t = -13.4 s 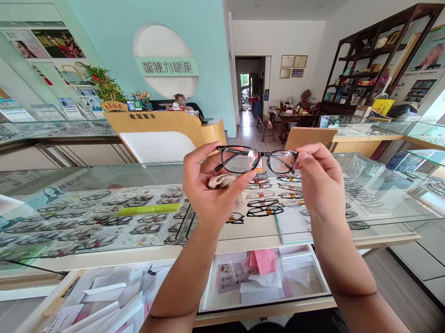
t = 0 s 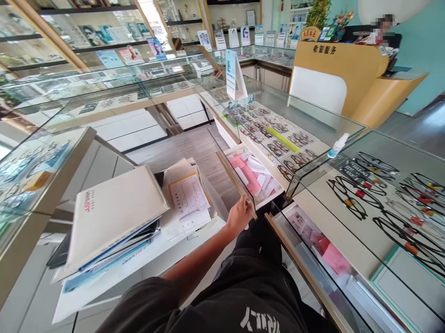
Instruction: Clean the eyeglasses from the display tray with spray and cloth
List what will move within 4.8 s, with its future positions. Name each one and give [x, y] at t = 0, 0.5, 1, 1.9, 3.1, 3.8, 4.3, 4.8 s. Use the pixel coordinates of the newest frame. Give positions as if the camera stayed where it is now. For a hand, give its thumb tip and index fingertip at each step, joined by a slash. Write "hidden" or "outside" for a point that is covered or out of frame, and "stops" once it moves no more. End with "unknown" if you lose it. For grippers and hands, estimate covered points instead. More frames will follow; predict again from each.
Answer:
clear-framed eyeglasses: hidden hidden hidden outside [433, 217] outside [440, 238] outside
beige cleaning cloth: hidden [248, 203] [257, 188] [258, 184] [377, 221] [383, 222] [355, 195] [384, 216]
white drawer with wooden front: [251, 177] [255, 169] [260, 164] [261, 161] hidden hidden hidden hidden
left hand: [247, 205]/[249, 202] [257, 190]/[257, 191] [272, 179]/[269, 179] [280, 177]/[274, 179] [430, 219]/[408, 216] [437, 228]/[411, 219] [402, 182]/[385, 186] [432, 213]/outside

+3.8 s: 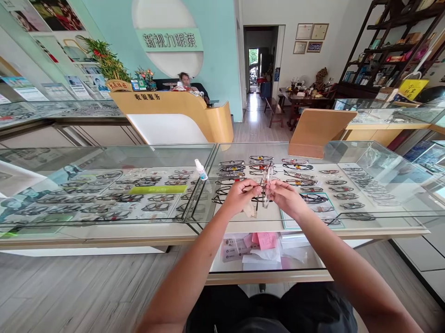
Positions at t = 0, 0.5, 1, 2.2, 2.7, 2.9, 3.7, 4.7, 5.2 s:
clear-framed eyeglasses: [267, 186] [268, 192] [269, 187] [292, 170] [305, 170] [304, 172] [290, 167] [261, 186] [268, 183]
beige cleaning cloth: [249, 207] [226, 205] [243, 207] [246, 196] [179, 201] [181, 201] [177, 198] stops
small white spray bottle: [201, 170] [201, 170] [201, 170] [201, 170] [201, 170] [201, 170] [212, 160] [243, 183] [248, 189]
left hand: [264, 189]/[259, 190] [236, 179]/[236, 184] [255, 186]/[256, 165] [259, 191]/[259, 177] [183, 185]/[181, 183] [190, 180]/[181, 176] [224, 159]/[219, 160] [252, 182]/[246, 192] [259, 187]/[250, 195]
right hand: [271, 186]/[270, 187] [274, 195]/[273, 194] [273, 189]/[273, 188] [294, 172]/[290, 176] [309, 170]/[306, 174] [308, 173]/[305, 173] [293, 170]/[293, 171] [262, 193]/[264, 196] [272, 185]/[273, 186]

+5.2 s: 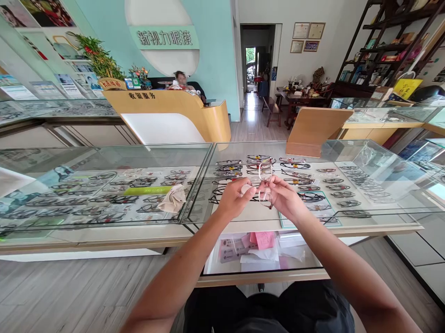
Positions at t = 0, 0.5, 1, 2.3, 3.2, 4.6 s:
clear-framed eyeglasses: [265, 183] [268, 181] [272, 178] [273, 180] [275, 178] [275, 176]
beige cleaning cloth: [172, 199] [172, 199] [172, 199] [172, 203] [193, 193] [274, 190]
small white spray bottle: [245, 189] [248, 190] [191, 169] [193, 175] stops
left hand: [256, 187]/[248, 195] [258, 189]/[248, 194] [200, 171]/[194, 167] [175, 197]/[174, 191] [185, 165]/[183, 166] [279, 192]/[276, 195]
right hand: [270, 185]/[271, 186] [273, 182]/[274, 184] [276, 179]/[277, 182] [277, 181]/[277, 182] [280, 178]/[281, 181] [278, 179]/[277, 182]

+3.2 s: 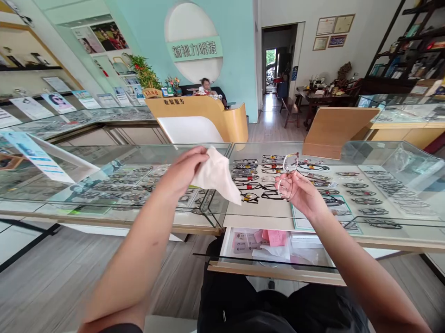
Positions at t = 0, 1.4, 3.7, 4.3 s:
clear-framed eyeglasses: [287, 175] [288, 173] [287, 132] [287, 130]
beige cleaning cloth: [218, 174] [285, 186] [290, 156] [289, 155]
left hand: [209, 160]/[207, 160] [291, 189]/[289, 192] [296, 147]/[292, 156] [297, 148]/[293, 149]
right hand: [292, 176]/[293, 178] [290, 176]/[290, 180] [331, 223]/[337, 265] [301, 127]/[294, 144]

